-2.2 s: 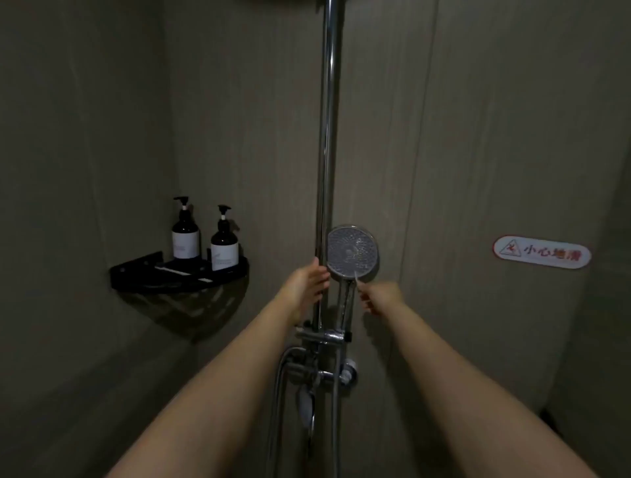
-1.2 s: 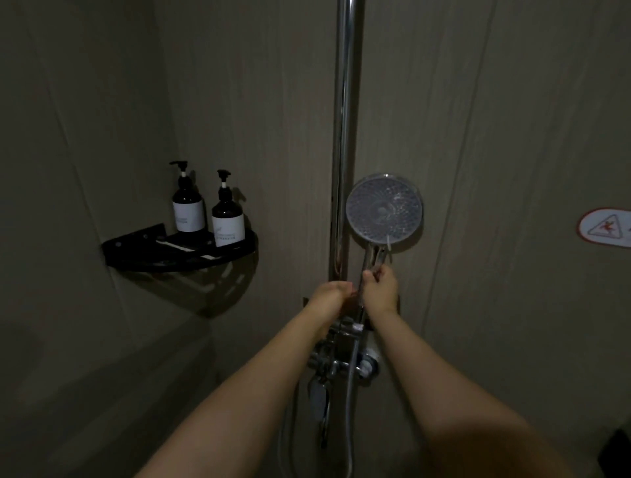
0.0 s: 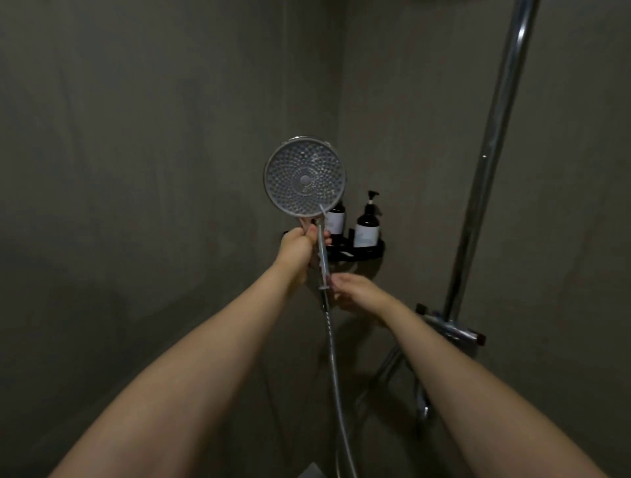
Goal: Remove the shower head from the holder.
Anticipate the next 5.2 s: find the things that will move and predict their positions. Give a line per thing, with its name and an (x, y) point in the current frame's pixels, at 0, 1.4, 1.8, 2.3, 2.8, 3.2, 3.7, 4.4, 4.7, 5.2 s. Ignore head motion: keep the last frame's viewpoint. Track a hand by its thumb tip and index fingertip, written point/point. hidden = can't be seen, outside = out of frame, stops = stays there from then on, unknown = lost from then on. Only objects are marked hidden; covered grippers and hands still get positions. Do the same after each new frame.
round chrome shower head: (308, 192) (225, 191) (222, 190) (217, 194) (225, 192) (233, 191) (238, 195) stops
flexible metal shower hose: (339, 412) (299, 410) (298, 406) (302, 408) (301, 408) (307, 407) (315, 411) stops
left hand: (313, 226)/(325, 231) (244, 225)/(252, 230) (244, 225)/(253, 227) (245, 226)/(254, 230) (250, 226)/(260, 230) (256, 223)/(266, 229) (262, 227)/(272, 230) stops
right hand: (329, 279)/(324, 282) (254, 300)/(250, 300) (269, 288)/(266, 292) (271, 295)/(268, 293) (284, 284)/(269, 288) (285, 288)/(275, 287) (288, 286)/(280, 288) (289, 284)/(281, 284) (285, 290)/(281, 288) (290, 292)/(279, 292)

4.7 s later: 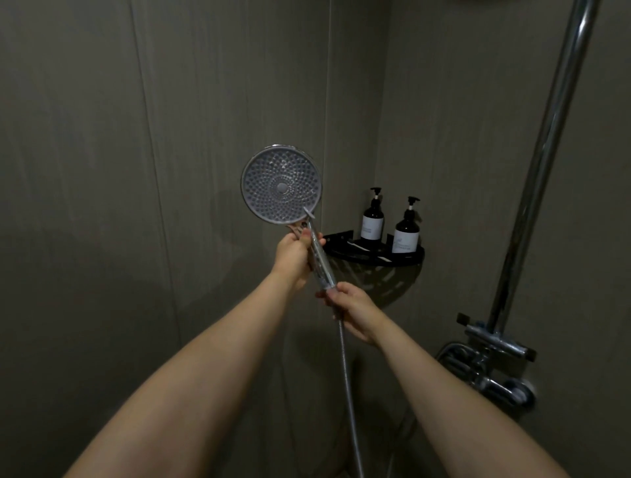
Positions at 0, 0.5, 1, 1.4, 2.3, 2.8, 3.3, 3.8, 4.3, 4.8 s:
round chrome shower head: (287, 199) (286, 200) (287, 200) (283, 199) (285, 201) (287, 200) (292, 204) (300, 206) (328, 222) (423, 243)
flexible metal shower hose: (351, 409) (349, 412) (351, 412) (355, 411) (364, 420) (367, 412) (370, 415) (371, 414) (386, 420) (474, 437)
left hand: (307, 228)/(316, 232) (306, 230)/(315, 233) (309, 228)/(318, 232) (303, 227)/(312, 231) (298, 231)/(307, 237) (301, 232)/(312, 236) (299, 234)/(306, 235) (305, 237)/(313, 241) (339, 251)/(346, 254) (429, 271)/(439, 272)
right hand: (326, 291)/(322, 289) (330, 293)/(321, 293) (326, 301)/(330, 293) (334, 310)/(330, 303) (333, 308)/(330, 296) (340, 307)/(334, 297) (342, 305)/(346, 286) (345, 312)/(344, 296) (371, 310)/(370, 298) (476, 328)/(473, 323)

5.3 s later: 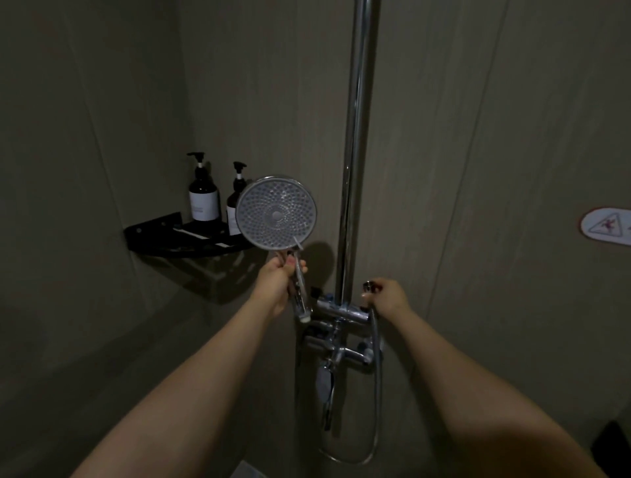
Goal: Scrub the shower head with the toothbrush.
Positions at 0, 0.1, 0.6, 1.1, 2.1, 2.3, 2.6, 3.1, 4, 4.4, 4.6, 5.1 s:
round chrome shower head: (280, 227) (276, 226) (272, 226) (268, 230) (262, 238) (248, 231) (160, 220) (43, 206) (18, 190) outside outside (70, 250)
flexible metal shower hose: (377, 434) (373, 431) (352, 422) (355, 432) (352, 435) (351, 416) stops
white toothbrush: (202, 238) (202, 238) (202, 238) (202, 238) (202, 238) (202, 238) (202, 238) (202, 238) (166, 218) (129, 193) (98, 174) (56, 197)
left hand: (292, 258)/(299, 253) (291, 257)/(298, 252) (285, 256)/(292, 255) (280, 260)/(290, 259) (273, 269)/(281, 267) (261, 262)/(269, 261) (184, 250)/(191, 249) (76, 245)/(75, 242) (69, 219)/(79, 217) (33, 243)/(36, 244) (18, 261)/(22, 266) (72, 300)/(65, 319)
right hand: (364, 298)/(364, 291) (367, 298)/(372, 295) (361, 308)/(362, 306) (366, 298)/(367, 302) (371, 318)/(365, 320) (376, 297)/(376, 312) (312, 258)/(315, 271) (181, 220)/(197, 226) (182, 215)/(186, 215) (152, 204)/(152, 212) (132, 189)/(132, 204) (89, 198)/(129, 221)

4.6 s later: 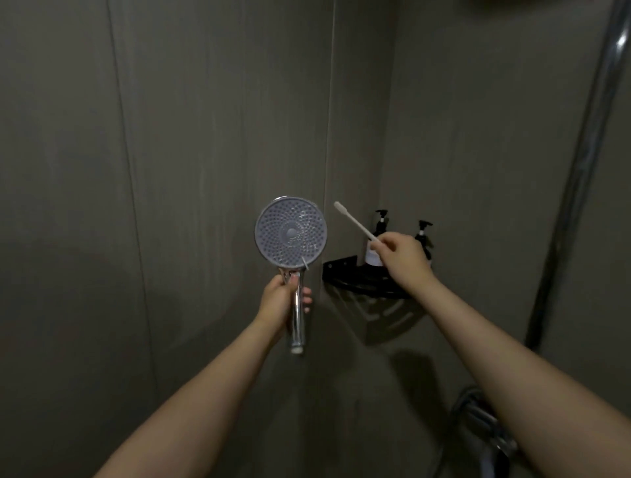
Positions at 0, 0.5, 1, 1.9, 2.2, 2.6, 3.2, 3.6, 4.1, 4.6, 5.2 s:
round chrome shower head: (292, 246) (344, 276) (360, 267) (374, 259) (388, 258) (396, 264) (381, 257) (379, 262) (403, 261) (393, 251) (379, 247)
white toothbrush: (361, 227) (368, 242) (389, 250) (413, 280) (419, 262) (427, 232) (442, 259) (435, 283) (422, 236) (402, 273) (437, 276)
left hand: (296, 277)/(301, 280) (335, 310)/(337, 323) (348, 300)/(353, 317) (366, 293)/(372, 308) (378, 292)/(386, 308) (379, 296)/(384, 316) (371, 293)/(377, 309) (371, 297)/(378, 311) (382, 292)/(387, 309) (375, 285)/(379, 301) (370, 283)/(377, 298)
right hand: (373, 238)/(370, 249) (381, 245)/(389, 263) (412, 252)/(417, 273) (454, 275)/(447, 295) (439, 277)/(438, 294) (440, 250)/(443, 272) (463, 277)/(459, 296) (462, 289)/(462, 313) (437, 252)/(443, 266) (429, 282)/(436, 295) (458, 284)/(471, 305)

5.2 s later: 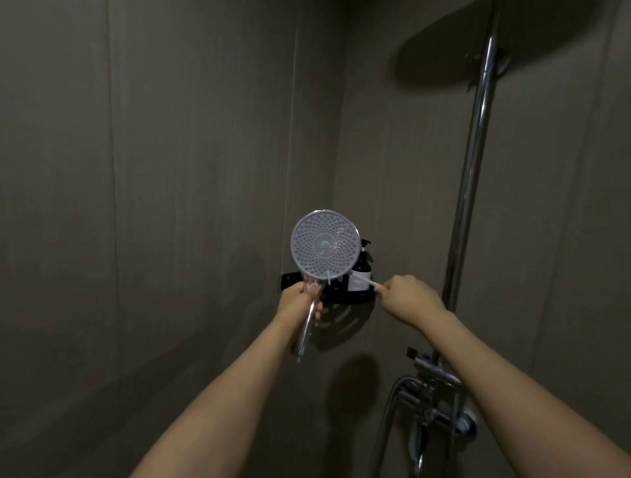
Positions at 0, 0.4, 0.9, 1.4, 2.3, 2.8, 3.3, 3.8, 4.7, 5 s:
round chrome shower head: (322, 257) (329, 261) (338, 261) (333, 261) (348, 262) (340, 263) (354, 267) (348, 266) (321, 309) (335, 349)
white toothbrush: (364, 279) (343, 269) (360, 245) (365, 277) (364, 248) (374, 277) (366, 270) (374, 256) (408, 312) (419, 376)
left hand: (316, 284)/(321, 295) (320, 286)/(322, 299) (327, 288)/(331, 300) (326, 289)/(328, 301) (336, 290)/(337, 302) (331, 291)/(333, 304) (344, 292)/(345, 305) (336, 292)/(339, 305) (317, 337)/(320, 347) (331, 378)/(335, 385)
right hand: (376, 284)/(387, 299) (360, 268)/(366, 283) (368, 259)/(370, 270) (387, 277)/(388, 291) (375, 257)/(377, 270) (390, 282)/(390, 299) (386, 269)/(381, 283) (380, 270)/(382, 285) (415, 327)/(414, 348) (425, 391)/(424, 395)

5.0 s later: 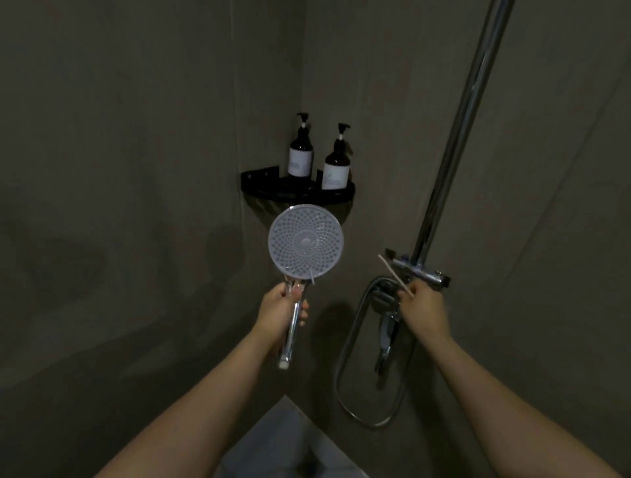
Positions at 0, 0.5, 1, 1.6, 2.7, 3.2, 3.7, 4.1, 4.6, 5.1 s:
round chrome shower head: (304, 255) (335, 262) (343, 270) (345, 276) (335, 274) (317, 271) (322, 275) (319, 278) (333, 310) (324, 346)
white toothbrush: (398, 279) (403, 287) (396, 284) (412, 286) (395, 282) (395, 282) (388, 294) (406, 326) (398, 330) (399, 325)
left hand: (299, 287)/(304, 293) (333, 291)/(341, 293) (344, 296)/(351, 300) (345, 301)/(352, 306) (335, 301)/(341, 305) (318, 298)/(324, 302) (322, 300)/(328, 305) (322, 303)/(327, 306) (338, 335)/(345, 336) (335, 365)/(338, 368)
right hand: (403, 293)/(401, 298) (405, 292)/(412, 306) (393, 289)/(399, 301) (400, 288)/(392, 297) (397, 291)/(400, 300) (394, 294)/(399, 301) (394, 300)/(406, 297) (398, 331)/(391, 333) (387, 336)/(382, 335) (386, 331)/(381, 337)

